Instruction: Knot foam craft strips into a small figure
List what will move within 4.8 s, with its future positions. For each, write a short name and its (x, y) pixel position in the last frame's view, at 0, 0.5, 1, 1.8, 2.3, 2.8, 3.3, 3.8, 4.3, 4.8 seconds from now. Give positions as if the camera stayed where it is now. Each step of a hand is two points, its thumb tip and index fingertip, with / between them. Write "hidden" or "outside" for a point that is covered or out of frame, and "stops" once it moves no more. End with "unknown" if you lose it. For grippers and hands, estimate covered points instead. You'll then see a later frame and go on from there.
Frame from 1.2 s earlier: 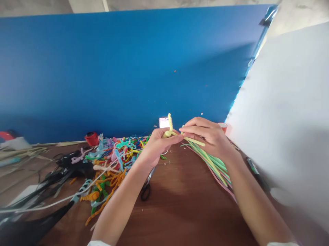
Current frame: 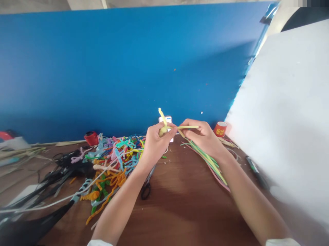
left hand: (178, 129)/(177, 131) (180, 130)/(178, 133) (177, 130)/(175, 133) (178, 133)/(175, 137) (176, 130)/(174, 134) stops
right hand: (182, 132)/(180, 135) (180, 129)/(183, 134) (181, 123)/(185, 133) (181, 130)/(186, 138) (179, 133)/(180, 131) (178, 129)/(181, 136) (182, 132)/(173, 128) (180, 123)/(188, 136) (180, 125)/(182, 130) (179, 127)/(176, 126)

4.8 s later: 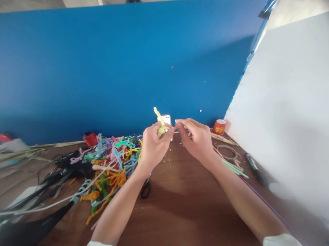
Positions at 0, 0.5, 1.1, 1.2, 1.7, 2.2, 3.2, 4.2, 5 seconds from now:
right hand: (178, 126)/(174, 124) (177, 125)/(187, 136) (178, 137)/(171, 128) (179, 136)/(172, 128) (181, 119)/(192, 135) (180, 125)/(177, 124) (178, 131)/(174, 126) (181, 123)/(182, 124) (178, 126)/(180, 138)

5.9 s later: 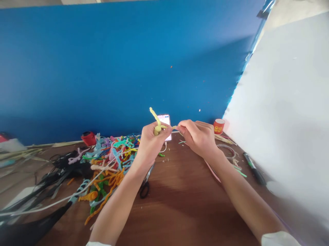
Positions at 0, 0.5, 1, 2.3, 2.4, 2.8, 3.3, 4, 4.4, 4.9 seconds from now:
yellow twisted pipe-cleaner figure: (158, 127) (157, 126) (158, 126) (166, 135) (167, 145) (162, 144) (166, 144) (165, 137) (162, 141) (166, 144)
left hand: (173, 127)/(170, 131) (174, 126)/(169, 131) (174, 127)/(169, 131) (182, 132)/(180, 135) (182, 130)/(183, 137) (180, 128)/(176, 138) (175, 132)/(177, 138) (175, 126)/(171, 143) (176, 124)/(176, 136) (176, 131)/(177, 138)
right hand: (178, 126)/(179, 131) (178, 120)/(181, 131) (179, 130)/(174, 122) (178, 125)/(177, 125) (178, 127)/(175, 125) (181, 130)/(173, 128) (181, 130)/(186, 138) (181, 124)/(182, 130) (180, 126)/(177, 132) (178, 128)/(180, 135)

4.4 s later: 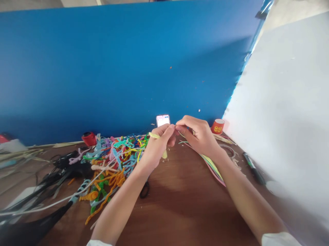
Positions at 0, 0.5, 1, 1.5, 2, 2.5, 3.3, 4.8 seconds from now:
yellow twisted pipe-cleaner figure: (162, 141) (166, 144) (165, 142) (172, 122) (169, 132) (165, 126) (169, 125) (167, 122)
left hand: (175, 124)/(176, 136) (175, 131)/(176, 138) (175, 129)/(176, 133) (172, 129)/(169, 126) (171, 127)/(163, 139) (168, 123)/(164, 126) (171, 128)/(172, 129) (166, 120)/(167, 130)
right hand: (179, 126)/(177, 132) (177, 128)/(180, 135) (177, 128)/(179, 136) (192, 119)/(192, 128) (184, 125)/(181, 127) (194, 132)/(195, 135) (195, 138)/(197, 137) (178, 144)/(177, 146)

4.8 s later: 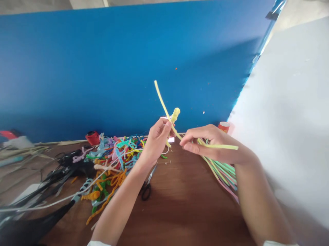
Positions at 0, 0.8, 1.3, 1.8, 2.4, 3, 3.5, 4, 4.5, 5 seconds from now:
yellow twisted pipe-cleaner figure: (172, 123) (176, 127) (177, 132) (178, 140) (182, 130) (175, 124) (172, 122) (164, 120) (162, 119) (166, 119)
long yellow pipe cleaner: (181, 138) (188, 118) (183, 118) (185, 120) (211, 111) (201, 123) (194, 125) (187, 121) (184, 117) (179, 117)
left hand: (171, 121)/(172, 131) (178, 133)/(177, 134) (174, 135)/(177, 141) (179, 136)/(179, 143) (184, 131)/(183, 129) (179, 124)/(182, 128) (175, 120)/(179, 125) (170, 117)/(173, 123) (168, 116)/(171, 121) (172, 119)/(176, 123)
right hand: (185, 147)/(183, 149) (184, 122)/(185, 128) (181, 123)/(181, 126) (179, 124)/(183, 128) (198, 113)/(197, 115) (188, 127)/(186, 127) (184, 127)/(181, 126) (190, 122)/(192, 122) (201, 111)/(200, 113) (200, 111)/(195, 114)

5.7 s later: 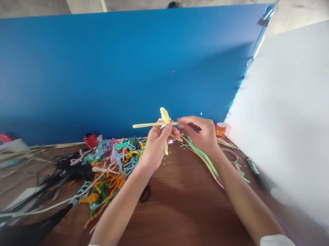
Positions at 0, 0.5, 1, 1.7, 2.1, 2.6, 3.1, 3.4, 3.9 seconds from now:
yellow twisted pipe-cleaner figure: (167, 122) (165, 122) (164, 121) (163, 121) (165, 122) (154, 122) (147, 118) (152, 119) (164, 123)
long yellow pipe cleaner: (160, 124) (158, 121) (156, 121) (157, 121) (157, 125) (158, 126) (169, 124) (176, 121) (172, 124)
left hand: (173, 122)/(176, 131) (170, 122)/(172, 125) (170, 123)/(170, 124) (169, 123)/(170, 125) (172, 126)/(172, 127) (163, 119)/(167, 127) (149, 116)/(161, 122) (157, 117)/(164, 120) (166, 118)/(172, 129)
right hand: (181, 125)/(176, 123) (182, 126)/(177, 124) (183, 126)/(178, 128) (180, 129)/(176, 132) (181, 130)/(176, 131) (183, 132)/(178, 134) (192, 128)/(185, 130) (197, 124)/(190, 126) (196, 125)/(188, 127)

